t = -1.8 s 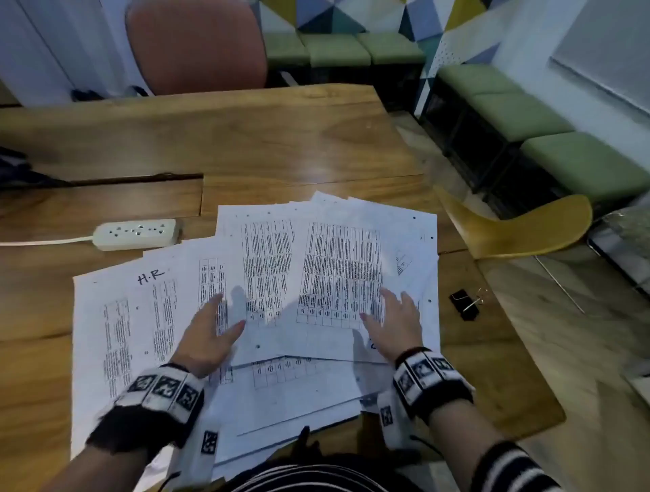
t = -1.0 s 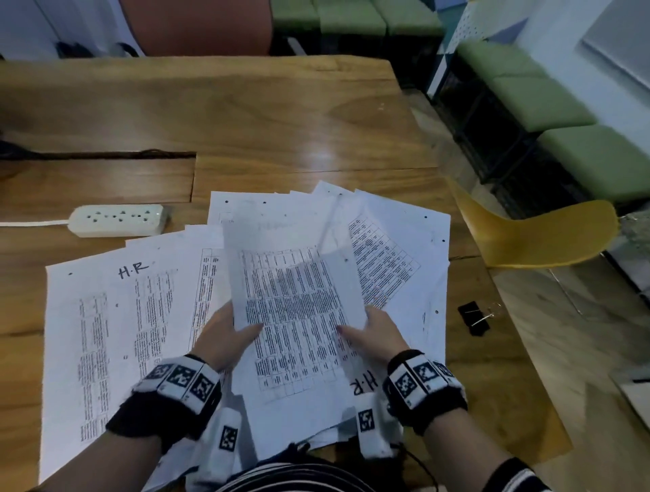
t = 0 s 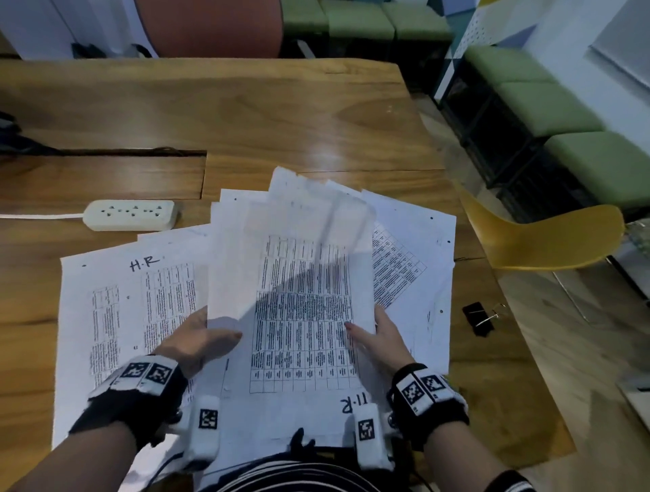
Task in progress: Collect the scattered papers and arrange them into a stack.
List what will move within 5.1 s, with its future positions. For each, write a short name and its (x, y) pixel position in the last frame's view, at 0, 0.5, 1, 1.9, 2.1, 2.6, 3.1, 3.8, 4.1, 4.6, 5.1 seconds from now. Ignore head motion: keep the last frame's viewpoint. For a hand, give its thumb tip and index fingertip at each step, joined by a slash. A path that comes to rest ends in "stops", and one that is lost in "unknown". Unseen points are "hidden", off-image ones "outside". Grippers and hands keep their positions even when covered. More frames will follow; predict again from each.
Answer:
stack of printed papers: (297, 317) (295, 331) (292, 332) (290, 329) (293, 328) (321, 332) (336, 325) (320, 335) (323, 335) (330, 333) (337, 330)
left hand: (243, 340)/(239, 320) (249, 335)/(246, 331) (256, 338)/(232, 330) (246, 339)/(223, 332) (251, 330)/(222, 327) (288, 331)/(268, 274) (224, 319)/(195, 302) (267, 332)/(279, 313) (281, 326)/(291, 320) (263, 304)/(235, 295) (267, 314)/(267, 302)
right hand: (342, 325)/(350, 309) (401, 306)/(430, 308) (397, 299)/(421, 300) (405, 289)/(407, 294) (390, 317)/(383, 311) (362, 313)/(368, 307) (367, 335)/(375, 330) (372, 351)/(365, 338) (357, 343)/(370, 341) unknown

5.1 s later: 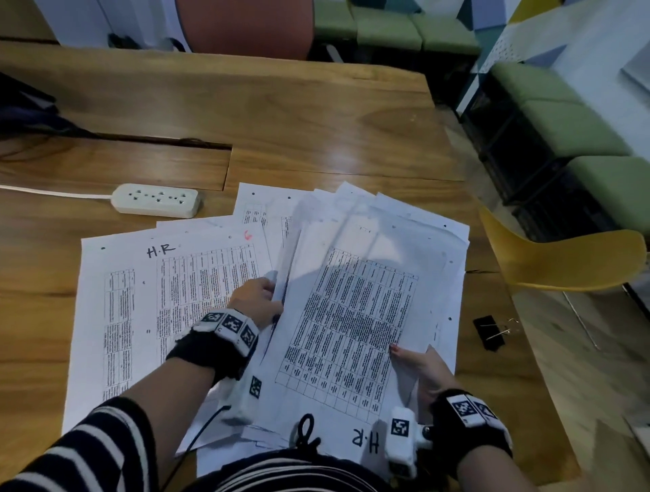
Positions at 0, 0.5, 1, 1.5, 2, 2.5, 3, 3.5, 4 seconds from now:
stack of printed papers: (347, 330) (309, 334) (303, 335) (303, 330) (294, 324) (292, 326) (308, 312) (317, 304) (327, 311)
printed sheets marked H.R: hidden (411, 281) (411, 281) (406, 273) (415, 257) (515, 176) (315, 298) hidden hidden
left hand: (279, 308)/(280, 296) (273, 307)/(274, 317) (279, 336)/(266, 324) (270, 333)/(267, 331) (261, 327)/(260, 320) (261, 330)/(256, 325) (263, 305)/(256, 313) (273, 317)/(260, 289) (232, 301)/(217, 293)
right hand: (390, 352)/(387, 345) (347, 338)/(355, 329) (419, 315)/(444, 321) (412, 303)/(428, 295) (411, 310)/(420, 299) (498, 260)/(498, 273) (360, 321)/(358, 312) (378, 304)/(397, 294) (356, 334)/(372, 334)

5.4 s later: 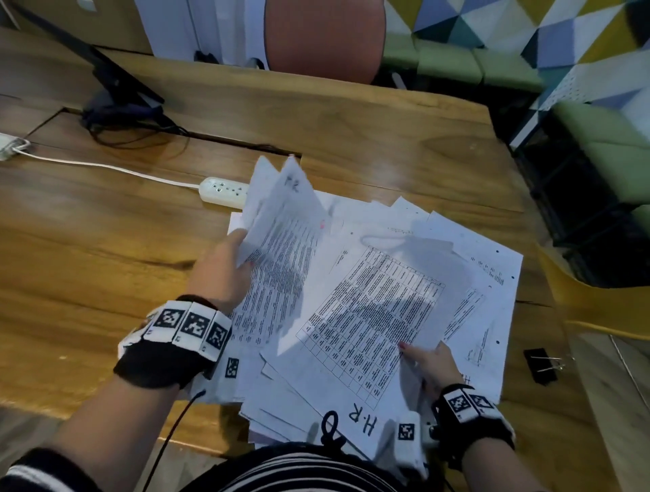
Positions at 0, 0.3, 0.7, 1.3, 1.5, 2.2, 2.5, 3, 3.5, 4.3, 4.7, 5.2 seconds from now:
stack of printed papers: (366, 325) (370, 321) (359, 322) (344, 318) (350, 320) (328, 326) (322, 328) (322, 329) (321, 329) (325, 331) (329, 330) (333, 341)
H.R sheets with red mark: (276, 259) (323, 205) (361, 301) hidden hidden hidden hidden hidden hidden hidden hidden hidden
hole-punched printed sheets: hidden hidden hidden (485, 305) (485, 305) (458, 290) (441, 288) (442, 297) (436, 291) (436, 272) (556, 167) (385, 259)
left hand: (253, 256)/(248, 230) (289, 213)/(298, 180) (329, 278)/(309, 239) (319, 303)/(299, 292) (322, 296)/(311, 299) (312, 295)/(298, 305) (298, 301)/(275, 302) (299, 299)/(285, 305) (302, 300)/(279, 303) (309, 307)/(273, 302) (313, 307)/(284, 303) (292, 267)/(298, 294)
right hand: (393, 341)/(430, 343) (399, 343)/(411, 342) (412, 343)/(407, 338) (407, 348)/(397, 334) (415, 304)/(402, 309) (417, 308)/(454, 310) (430, 322)/(437, 327) (442, 319)/(470, 327) (440, 312)/(465, 316) (437, 311)/(437, 311) (532, 270)/(510, 288) (419, 296)/(422, 302)

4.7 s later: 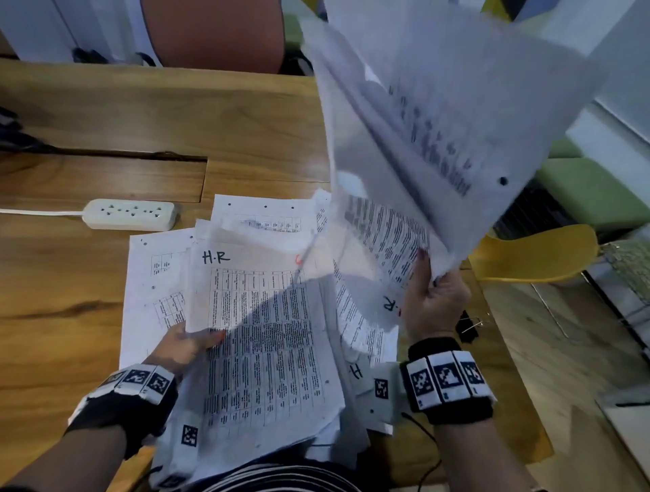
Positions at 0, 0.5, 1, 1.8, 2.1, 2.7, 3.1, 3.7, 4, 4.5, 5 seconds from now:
stack of printed papers: (262, 343) (266, 354) (273, 318) (327, 306) (323, 306) (324, 306) (327, 309) (347, 325) (334, 326) (283, 325) (284, 332)
hole-punched printed sheets: (432, 147) (295, 262) hidden hidden hidden hidden hidden hidden hidden hidden hidden
hole-punched sheets with tables: (157, 294) (157, 294) (157, 294) (209, 318) (215, 317) (225, 303) (211, 263) (267, 257) (286, 298) hidden hidden
left hand: (237, 325)/(210, 325) (202, 289)/(222, 313) (231, 315)/(200, 318) (176, 318)/(123, 306) (199, 314)/(149, 296) (203, 293)/(190, 291) (170, 250)/(162, 224) (213, 230)/(212, 227) (242, 278)/(228, 273) (251, 294)/(238, 291) (246, 312)/(251, 305)
right hand: (428, 250)/(416, 268) (339, 291)/(342, 298) (326, 318)/(338, 305) (350, 338)/(364, 330) (354, 346)/(359, 335) (349, 342)/(371, 339) (347, 339)/(364, 339) (352, 340)/(360, 339) (355, 344)/(354, 336) (364, 292)/(349, 291) (323, 312)/(331, 306)

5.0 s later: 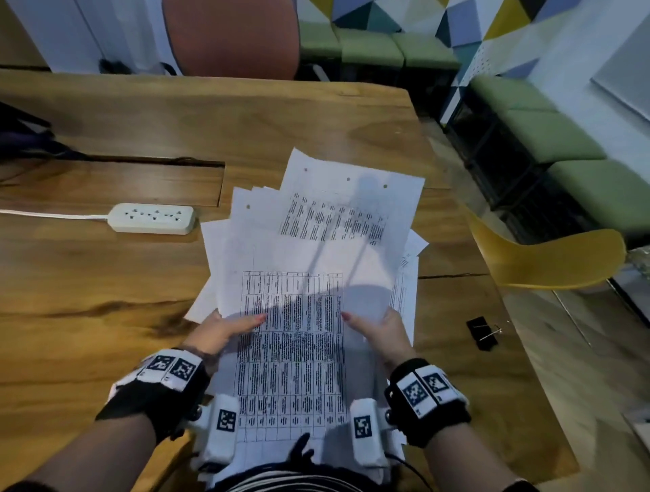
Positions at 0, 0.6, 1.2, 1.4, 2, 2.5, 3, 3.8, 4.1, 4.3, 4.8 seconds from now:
stack of printed papers: (300, 335) (250, 328) (254, 327) (256, 327) (249, 330) (249, 331) (256, 336) stops
printed sheets marked H.R: (406, 279) (371, 274) (371, 286) (371, 283) (349, 267) (366, 255) (410, 210) (384, 265) (392, 271) (393, 235) (392, 281)
left hand: (263, 314)/(268, 307) (207, 323)/(209, 320) (213, 318)/(222, 322) (195, 318)/(208, 316) (214, 324)/(219, 318) (213, 326)/(216, 320) (219, 320)/(219, 317) (219, 321)/(220, 324) (225, 320)/(216, 319) (221, 320)/(221, 321) (222, 315)/(214, 319)
right hand: (338, 316)/(346, 310) (389, 289)/(419, 295) (374, 317)/(415, 275) (362, 309)/(407, 282) (340, 313)/(353, 305) (364, 308)/(365, 299) (437, 272)/(435, 281) (424, 285)/(418, 284) (441, 271)/(427, 260) (467, 258)/(463, 209) (449, 281)/(434, 281)

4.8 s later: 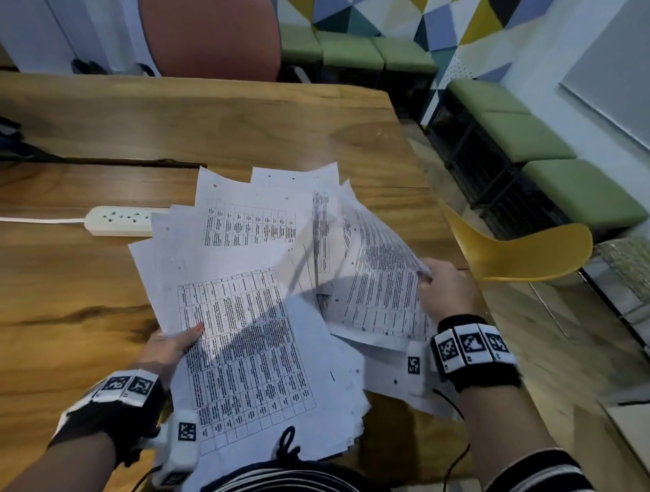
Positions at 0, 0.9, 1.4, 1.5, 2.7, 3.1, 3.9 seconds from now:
stack of printed papers: (246, 340) (246, 343) (264, 322) (266, 316) (251, 317) (255, 319) (262, 319)
printed sheets marked H.R: (374, 274) (316, 193) (269, 291) hidden hidden hidden hidden
white sheets with printed tables: hidden hidden (376, 265) (376, 265) (350, 254) (369, 227) (260, 300)
left hand: (207, 317)/(199, 321) (208, 326)/(210, 323) (204, 315)/(215, 317) (188, 288)/(213, 294) (205, 333)/(209, 328) (205, 333)/(206, 325) (194, 339)/(192, 336)
right hand: (429, 275)/(415, 276) (416, 238)/(402, 220) (311, 298)/(329, 284) (309, 298)/(332, 273) (358, 289)/(384, 275) (394, 267)/(394, 253) (327, 333)/(322, 310)

